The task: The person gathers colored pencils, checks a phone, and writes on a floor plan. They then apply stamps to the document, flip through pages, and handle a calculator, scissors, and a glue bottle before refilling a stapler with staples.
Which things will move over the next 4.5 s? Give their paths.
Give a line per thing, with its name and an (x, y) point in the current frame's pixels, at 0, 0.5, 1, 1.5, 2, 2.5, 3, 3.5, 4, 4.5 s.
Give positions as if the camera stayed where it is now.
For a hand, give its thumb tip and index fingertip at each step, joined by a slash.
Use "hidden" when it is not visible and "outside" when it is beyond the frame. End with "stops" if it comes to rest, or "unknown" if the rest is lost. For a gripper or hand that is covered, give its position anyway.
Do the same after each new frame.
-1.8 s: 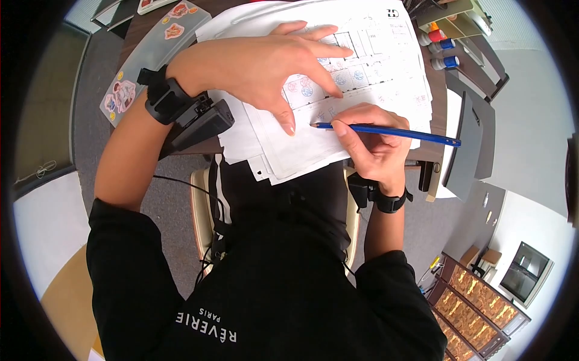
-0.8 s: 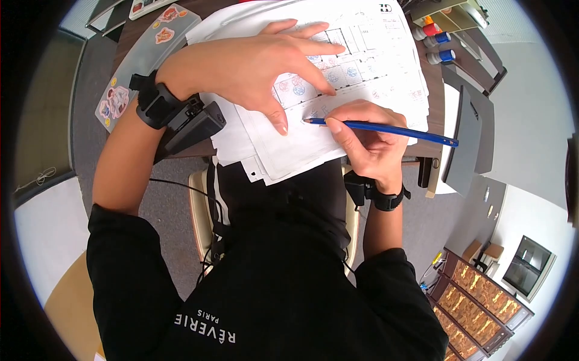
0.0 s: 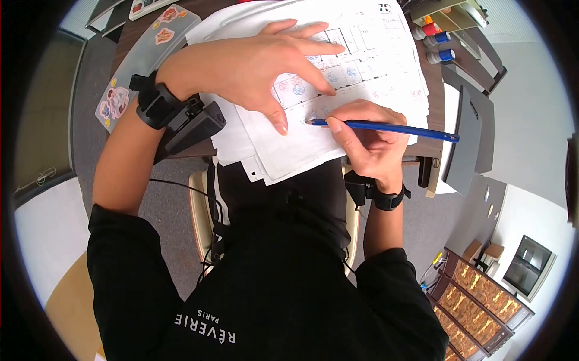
blue pencil: (384, 127) (385, 127) (421, 123) (415, 105) (415, 114) (425, 118) (497, 51) hidden hidden hidden
red and grey stamp: hidden hidden outside outside outside outside outside outside (307, 7) (368, 83)
grey stamp cap: hidden hidden hidden hidden hidden hidden hidden hidden outside (345, 55)
left hand: (271, 129)/(323, 93) (271, 127)/(324, 94) (273, 127)/(332, 93) (304, 82)/(326, 70) (309, 79)/(335, 64) (325, 52)/(350, 40) (324, 12)/outside outside outside (339, 78)/(346, 54)
right hand: (328, 122)/(332, 122) (330, 121)/(335, 121) (386, 96)/(385, 87) (378, 105)/(375, 101) (378, 102)/(376, 93) (396, 100)/(392, 85) (479, 23)/(482, 25) (490, 0)/(501, 1) (387, 96)/(399, 66) (362, 91)/(372, 58)

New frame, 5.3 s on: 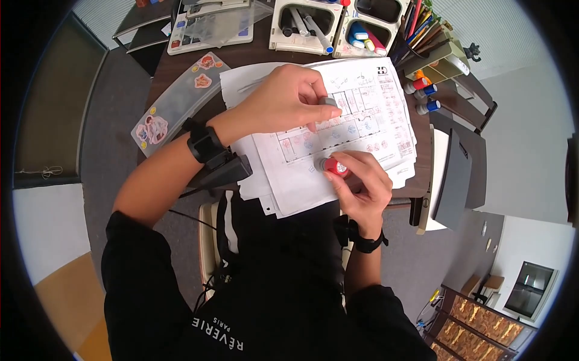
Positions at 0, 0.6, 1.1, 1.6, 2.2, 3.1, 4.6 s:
red and grey stamp: (333, 166) (354, 155) (314, 172) (353, 159) (332, 162) (359, 147) (430, 129)
grey stamp cap: (327, 103) (328, 105) (327, 104) (328, 104) (329, 104) (336, 129) hidden
left hand: (333, 115)/(323, 110) (332, 116)/(323, 111) (332, 116)/(322, 111) (332, 116)/(323, 111) (333, 116)/(326, 110) (330, 143)/(344, 119) (333, 107)/(343, 95)
right hand: (326, 169)/(338, 151) (346, 163)/(359, 143) (313, 174)/(314, 157) (347, 161)/(361, 144) (334, 166)/(339, 148) (369, 158)/(387, 145) (437, 136)/(445, 129)

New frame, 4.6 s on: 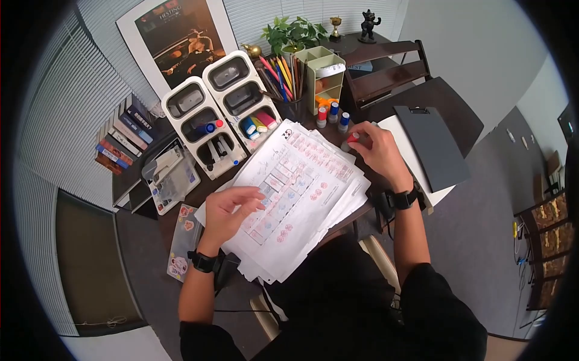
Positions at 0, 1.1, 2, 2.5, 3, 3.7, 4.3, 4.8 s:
stapled floor plan document: (288, 199) (286, 198) (293, 181) (327, 176) (337, 203) (335, 234) (304, 264) (286, 250)
left hand: (252, 200)/(256, 187) (277, 258)/(286, 226) (204, 192)/(201, 177) (286, 171)/(270, 132) (336, 205)/(322, 200) (326, 236)/(313, 246) (249, 281)/(225, 276) (194, 228)/(201, 232)
right hand: (355, 143)/(357, 132) (320, 218)/(324, 194) (350, 184)/(349, 182) (427, 182)/(420, 160) (423, 193)/(427, 209) (357, 270)/(369, 243) (363, 265)/(367, 252) (318, 195)/(315, 190)

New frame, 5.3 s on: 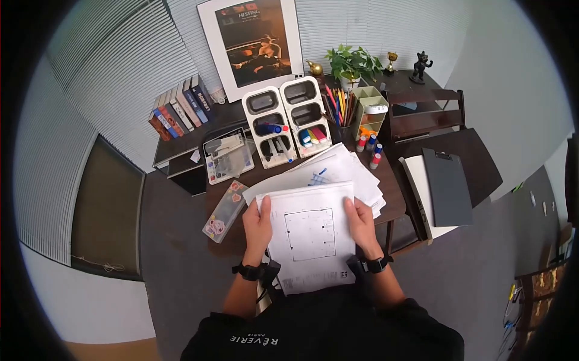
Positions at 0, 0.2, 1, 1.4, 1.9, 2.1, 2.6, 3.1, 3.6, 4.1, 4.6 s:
stapled floor plan document: (309, 236) (314, 234) (317, 201) (318, 199) (318, 200) (313, 203) (314, 208) stops
left hand: (267, 198)/(272, 198) (273, 203)/(278, 206) (264, 199)/(257, 189) (303, 234)/(298, 211) stops
right hand: (344, 201)/(335, 203) (351, 210)/(344, 205) (357, 209)/(361, 227) (359, 182)/(361, 176) (356, 169)/(361, 168) (353, 175)/(356, 165) (333, 201)/(341, 173) (347, 204)/(359, 178) (347, 206)/(360, 180) (346, 212)/(354, 190) (350, 210)/(355, 192)

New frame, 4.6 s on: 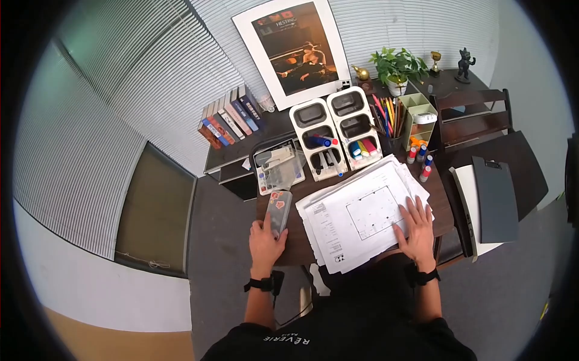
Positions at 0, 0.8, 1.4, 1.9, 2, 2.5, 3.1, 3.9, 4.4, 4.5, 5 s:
translucent plastic case with stickers: (275, 219) (314, 223) (371, 209) (368, 210) (368, 210) (373, 203) (375, 205) (378, 207) (375, 205) (374, 203) (370, 202)
left hand: (285, 233)/(268, 214) (311, 250)/(296, 228) (358, 222)/(366, 197) (353, 222)/(359, 197) (354, 222)/(359, 197) (356, 211)/(357, 188) (346, 197)/(345, 186) (356, 216)/(362, 208) stops
right hand: (397, 226)/(403, 207) (379, 227)/(382, 204) (383, 226)/(389, 199) (375, 224)/(381, 198) (376, 224)/(381, 198) (387, 213)/(394, 193) (410, 198)/(413, 191) (395, 225)/(394, 214) (376, 220)/(372, 208) (372, 220)/(368, 208) (369, 214)/(367, 209)

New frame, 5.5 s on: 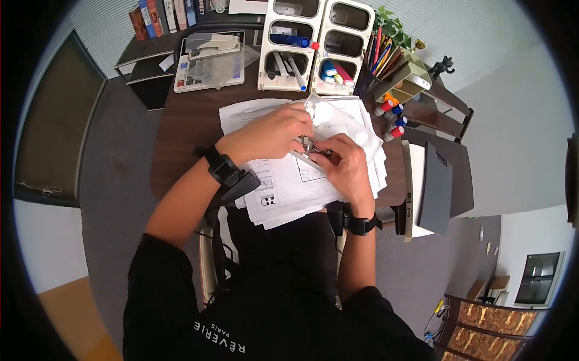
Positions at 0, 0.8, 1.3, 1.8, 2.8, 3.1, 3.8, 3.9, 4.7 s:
left hand: (303, 152)/(312, 140) (304, 151)/(310, 146) (330, 141)/(333, 139) (331, 145)/(339, 140) (332, 141)/(338, 136) (332, 143)/(340, 138) (331, 144)/(338, 140) (331, 146)/(338, 143) (329, 147)/(337, 137)
right hand: (317, 157)/(319, 145) (337, 147)/(338, 138) (339, 149)/(342, 138) (342, 153)/(347, 142) stops

